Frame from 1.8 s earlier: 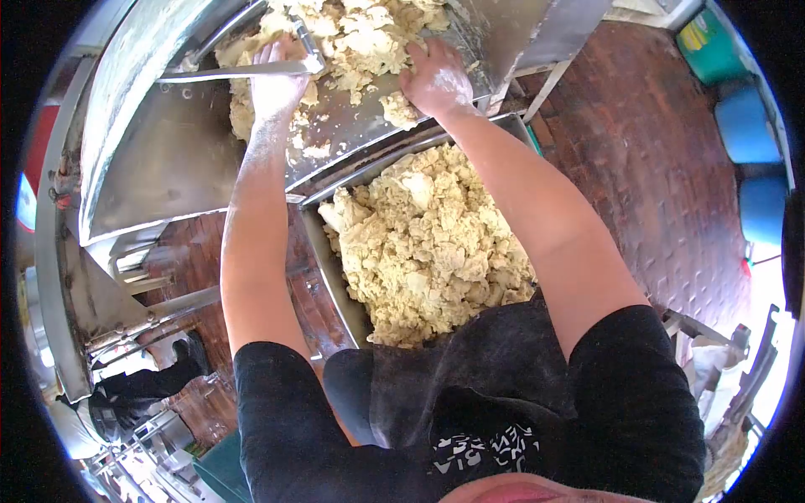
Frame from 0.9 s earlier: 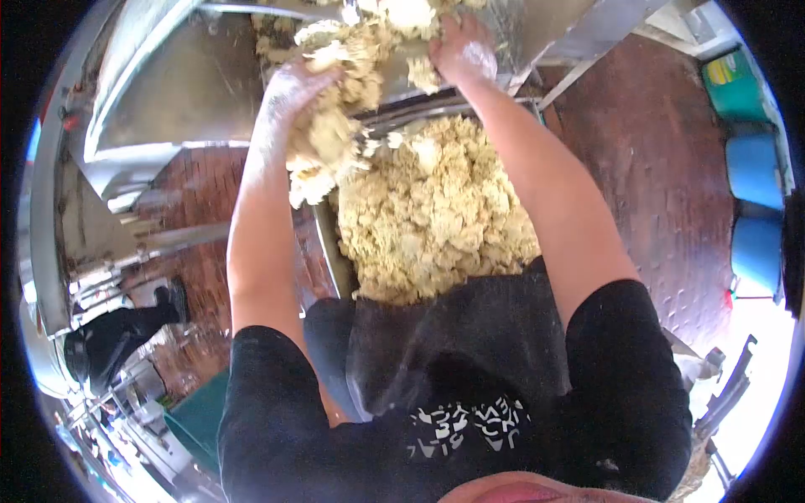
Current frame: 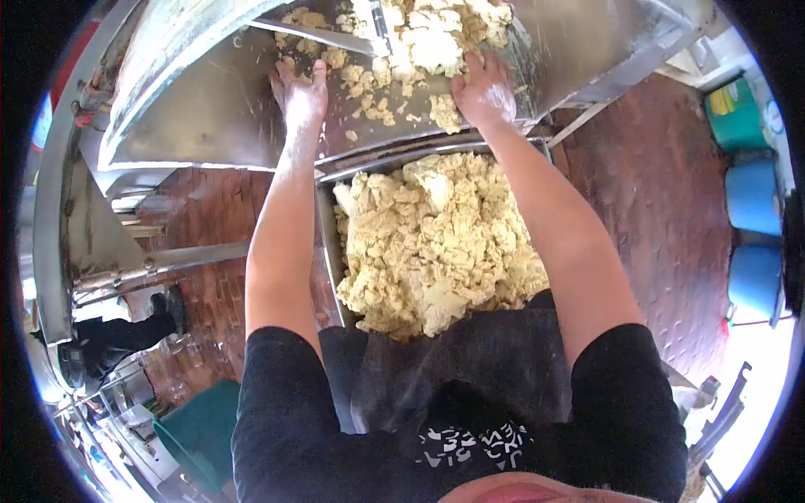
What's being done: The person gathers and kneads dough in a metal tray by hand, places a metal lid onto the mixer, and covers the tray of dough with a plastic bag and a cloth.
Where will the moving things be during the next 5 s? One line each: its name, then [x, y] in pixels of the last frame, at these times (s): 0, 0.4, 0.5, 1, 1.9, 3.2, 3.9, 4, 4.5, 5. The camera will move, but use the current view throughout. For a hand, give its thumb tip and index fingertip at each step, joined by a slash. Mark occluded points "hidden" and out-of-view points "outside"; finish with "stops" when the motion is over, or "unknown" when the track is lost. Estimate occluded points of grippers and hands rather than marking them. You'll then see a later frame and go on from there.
crumbly pale yellow dough: [421, 239] [401, 53] [407, 58] [413, 213] [439, 242] [461, 225] [441, 246] stops
left hand: [324, 66]/[281, 58] [334, 23]/[304, 9] [345, 34]/[330, 18] [426, 210]/[423, 191] [355, 183]/[349, 168] [467, 232]/[465, 212] [353, 60]/[344, 50] [393, 56]/[388, 46] [384, 133]/[382, 122] [339, 96]/[320, 79]
right hand: [460, 77]/[470, 52] [460, 75]/[468, 53] [460, 78]/[470, 55] [459, 76]/[469, 54] [460, 76]/[469, 55] [454, 83]/[452, 84] [455, 83]/[457, 68] [455, 83]/[459, 68] [456, 80]/[460, 67] [455, 95]/[466, 94]

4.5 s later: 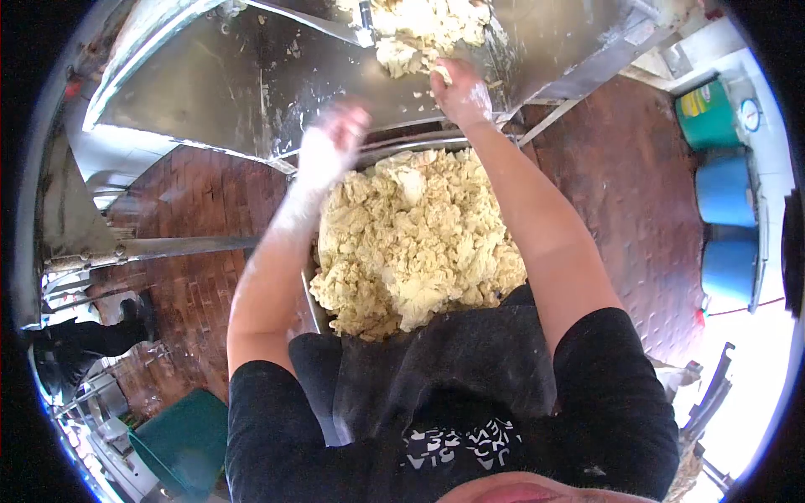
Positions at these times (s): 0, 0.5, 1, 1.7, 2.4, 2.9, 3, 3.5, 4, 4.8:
crumbly pale yellow dough: [415, 239] [415, 239] [397, 11] [387, 16] [407, 13] [410, 20] [411, 22] [429, 60] [402, 187] [403, 242]
left hand: [364, 119]/[361, 110] [319, 87]/[301, 71] [318, 87]/[299, 71] unknown
right hand: [434, 74]/[438, 62] [433, 86]/[443, 87] outside outside outside outside [404, 6]/outside [417, 28]/[424, 2] [358, 213]/[362, 193] [343, 111]/[350, 81]

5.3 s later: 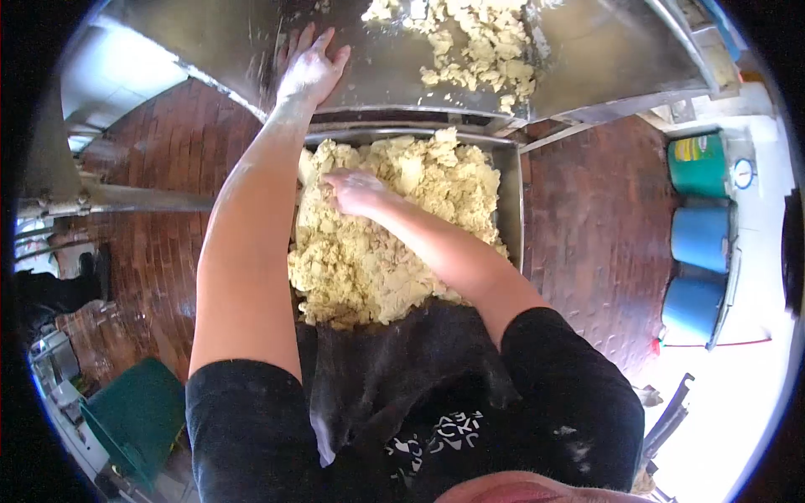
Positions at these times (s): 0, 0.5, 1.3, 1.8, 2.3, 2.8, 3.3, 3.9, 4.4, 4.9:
right hand: [332, 189]/[332, 178] [462, 26]/[481, 9] [454, 180]/[456, 170] [474, 36]/[477, 26] [492, 146]/[495, 145] [366, 12]/outside outside [389, 11]/outside [422, 134]/[416, 92] [381, 231]/[373, 204]

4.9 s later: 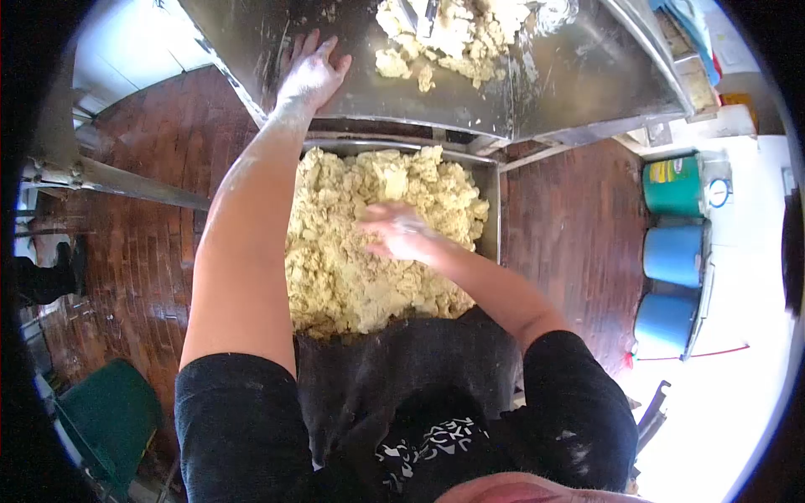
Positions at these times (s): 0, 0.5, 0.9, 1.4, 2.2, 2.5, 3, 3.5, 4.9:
crumbly pale yellow dough: [377, 239] [454, 31] [459, 51] [464, 93] [381, 246] [376, 248] [376, 242] [374, 218] [477, 30]
right hand: [366, 239]/[359, 213] [434, 23]/[465, 4] [455, 60]/[480, 49] [466, 102]/[492, 86] [363, 217]/[364, 195] [423, 178]/[433, 160] [406, 165]/[407, 143] [359, 164]/[363, 132] [470, 10]/outside

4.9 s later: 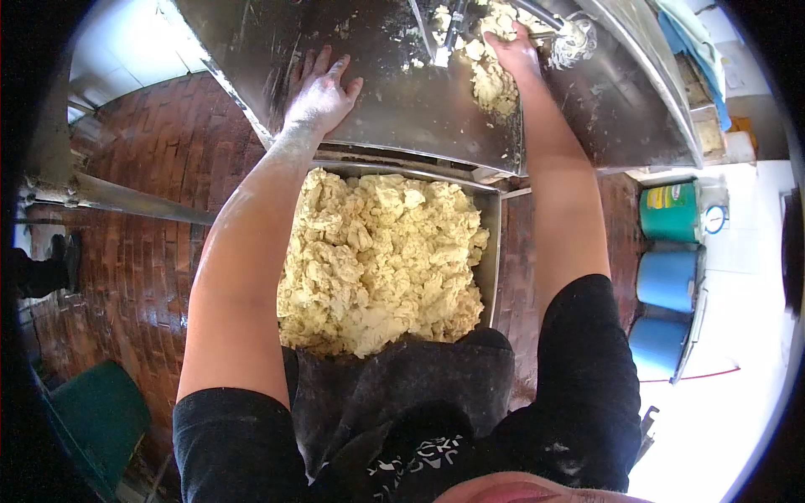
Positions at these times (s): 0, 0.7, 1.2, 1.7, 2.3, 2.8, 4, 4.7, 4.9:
crumbly pale yellow dough: [493, 60] [488, 92] [419, 247] [387, 266] [396, 283] [390, 273] [382, 262] stops
right hand: [486, 36]/[519, 25] [472, 37]/[477, 26] [418, 216]/[426, 192] [379, 275]/[385, 245] [402, 296]/[419, 253] [415, 304]/[406, 265] [456, 23]/[479, 11] [464, 122]/[480, 101] [467, 62]/[500, 53]

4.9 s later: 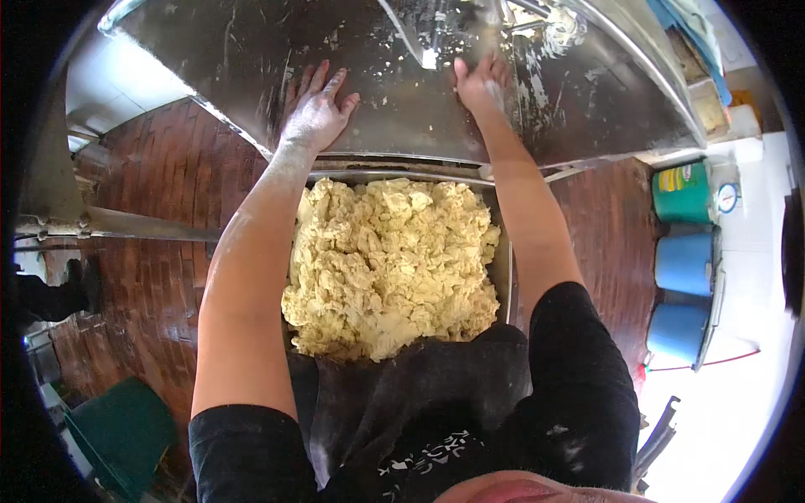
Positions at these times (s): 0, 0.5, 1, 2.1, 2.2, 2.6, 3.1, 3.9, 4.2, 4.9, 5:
right hand: [459, 60]/[491, 48] [405, 102]/[400, 83] [480, 10]/outside outside outside outside outside [365, 71]/[361, 61] [379, 235]/[376, 235] [466, 252]/[434, 251] [457, 268]/[423, 267]

